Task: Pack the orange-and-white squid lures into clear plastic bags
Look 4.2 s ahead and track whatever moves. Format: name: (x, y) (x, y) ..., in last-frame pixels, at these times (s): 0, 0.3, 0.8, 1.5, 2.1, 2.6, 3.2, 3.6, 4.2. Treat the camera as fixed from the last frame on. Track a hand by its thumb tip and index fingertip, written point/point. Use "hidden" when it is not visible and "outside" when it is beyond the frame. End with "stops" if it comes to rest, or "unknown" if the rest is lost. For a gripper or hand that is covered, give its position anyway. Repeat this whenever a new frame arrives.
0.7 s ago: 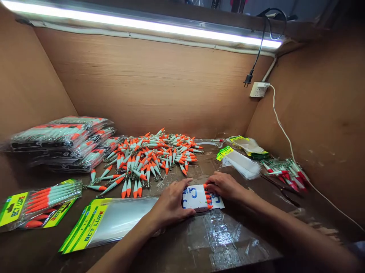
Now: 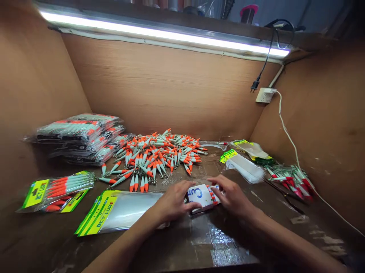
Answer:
white card sleeve with blue lettering: (202, 197) (206, 198) (211, 194) (224, 185) (234, 196) (230, 210) (229, 209) (224, 208) (218, 210)
clear plastic bag with yellow header: (123, 211) (123, 211) (127, 231) (184, 163) (195, 188) (193, 195) (193, 192) (195, 194) (194, 199)
bunch of orange-and-white squid lures: (212, 196) (213, 192) (216, 187) (218, 181) (227, 193) (220, 208) (220, 208) (214, 206) (207, 211)
left hand: (198, 204)/(197, 185) (157, 199)/(160, 189) (148, 187)/(149, 189) (189, 181)/(192, 183) (205, 181)/(200, 182) (215, 213)/(209, 199) (203, 209)/(204, 213) (206, 211)/(208, 214) (214, 228)/(214, 203)
right hand: (211, 192)/(205, 183) (196, 225)/(189, 194) (194, 227)/(192, 213) (237, 199)/(236, 187) (256, 213)/(251, 193) (251, 225)/(239, 204) (252, 225)/(240, 200) (244, 223)/(233, 198) (235, 227)/(219, 201)

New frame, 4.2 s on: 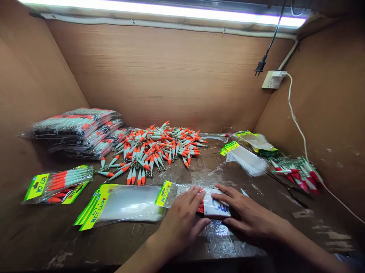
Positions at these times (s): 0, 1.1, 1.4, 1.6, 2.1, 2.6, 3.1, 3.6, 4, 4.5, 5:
white card sleeve with blue lettering: (213, 203) (210, 203) (216, 205) (217, 204) (196, 141) (180, 161) (163, 161) (174, 164) (210, 131) (215, 149) (222, 170)
clear plastic bag with yellow header: (181, 196) (181, 201) (180, 199) (181, 195) (189, 164) (181, 184) (177, 182) (188, 179) (189, 178) (191, 191) (196, 182)
bunch of orange-and-white squid lures: (201, 204) (201, 198) (204, 201) hidden hidden hidden hidden hidden (190, 175) (193, 190) (197, 174)
left hand: (208, 221)/(209, 196) (215, 267)/(219, 215) (214, 226)/(209, 184) (215, 223)/(212, 186) (206, 164)/(199, 143) (192, 175)/(197, 157) (191, 179)/(184, 174) (203, 188)/(198, 167) (198, 184)/(194, 157) (197, 191)/(204, 165) (204, 182)/(203, 182)
right hand: (230, 220)/(214, 195) (218, 219)/(214, 191) (227, 217)/(219, 183) (225, 216)/(222, 176) (230, 166)/(249, 129) (206, 161)/(206, 137) (170, 171)/(170, 139) (177, 159)/(180, 142) (206, 130)/(212, 119) (195, 161)/(195, 165) (205, 149)/(206, 152)

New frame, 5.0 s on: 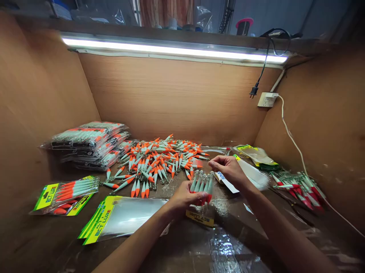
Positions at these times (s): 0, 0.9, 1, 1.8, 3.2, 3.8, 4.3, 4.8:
clear plastic bag with yellow header: (201, 195) (196, 193) (195, 193) (193, 196) (193, 187) (191, 188) stops
bunch of orange-and-white squid lures: (202, 187) (197, 188) (196, 187) (194, 189) (192, 182) (190, 183) (191, 182) (188, 183)
left hand: (209, 195)/(208, 195) (206, 191)/(200, 192) (206, 191)/(199, 193) (203, 189)/(198, 190) (198, 180)/(195, 177) (198, 181)/(197, 176) (198, 179)/(194, 171) (198, 183)/(195, 177)
right hand: (209, 163)/(210, 165) (208, 171)/(207, 175) (208, 171)/(207, 175) (206, 177)/(204, 177) (197, 181)/(200, 182) (198, 178)/(195, 179) (198, 179)/(199, 180) (200, 179)/(196, 175)

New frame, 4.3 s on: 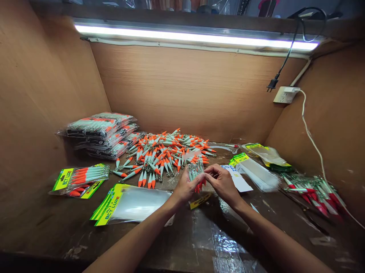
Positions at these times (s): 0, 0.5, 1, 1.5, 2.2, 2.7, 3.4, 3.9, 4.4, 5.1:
clear plastic bag with yellow header: (197, 182) (195, 183) (199, 187) (197, 186) (196, 184) (199, 189) (198, 185) (199, 186) (200, 188) (197, 183)
bunch of orange-and-white squid lures: (197, 177) (194, 177) (197, 179) (196, 180) (195, 179) (200, 183) (199, 182) (199, 183) (201, 183) (196, 180)
left hand: (205, 174)/(201, 166) (204, 178)/(201, 172) (208, 181)/(203, 173) (206, 181)/(202, 173) (203, 184)/(201, 174) (203, 179)/(201, 180) (201, 177)/(198, 178) (201, 178)/(196, 179) (206, 182)/(204, 179) (206, 181)/(202, 175)
right hand: (205, 174)/(205, 175) (206, 174)/(202, 170) (204, 177)/(201, 179) (203, 179)/(200, 182) (201, 183)/(200, 186) (206, 177)/(205, 180) (204, 174)/(206, 176) (204, 177)/(205, 179) (212, 167)/(213, 163) (203, 174)/(202, 178)

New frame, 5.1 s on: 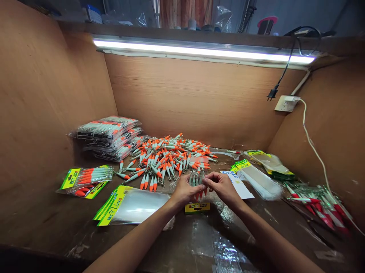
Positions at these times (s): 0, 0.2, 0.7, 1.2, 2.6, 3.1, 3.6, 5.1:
clear plastic bag with yellow header: (198, 187) (197, 188) (198, 190) (197, 195) (197, 182) (198, 179) (194, 182) (196, 188)
left hand: (207, 186)/(203, 180) (207, 185)/(203, 178) (209, 189)/(203, 186) (208, 188)/(203, 184) (204, 180)/(202, 177) (204, 179)/(203, 176) (203, 179)/(201, 178) (205, 184)/(202, 185)
right hand: (204, 179)/(203, 183) (204, 178)/(202, 182) (214, 175)/(206, 172) (211, 178)/(209, 181) (204, 178)/(205, 183) (205, 176)/(203, 177) (203, 179)/(201, 181) (209, 178)/(209, 175)

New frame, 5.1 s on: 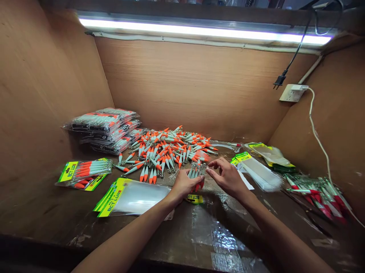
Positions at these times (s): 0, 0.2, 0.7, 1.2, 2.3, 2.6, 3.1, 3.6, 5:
clear plastic bag with yellow header: (196, 180) (196, 180) (196, 181) (195, 180) (198, 184) (196, 189) (197, 193) (194, 179) (196, 172)
bunch of orange-and-white squid lures: (196, 177) (196, 177) (197, 177) (196, 176) (199, 180) (198, 184) (198, 186) (195, 174) (196, 171)
left hand: (205, 176)/(202, 177) (204, 176)/(202, 176) (204, 178)/(200, 180) (204, 177)/(200, 179) (207, 180)/(203, 181) (207, 186)/(204, 181) (206, 186)/(201, 186) (204, 175)/(199, 173) (206, 179)/(202, 177)
right hand: (208, 170)/(209, 168) (209, 171)/(208, 167) (208, 171)/(208, 174) (207, 172)/(208, 175) (212, 168)/(212, 169) (213, 174)/(212, 176) (212, 170)/(212, 173) (208, 165)/(208, 164) (204, 174)/(204, 174)

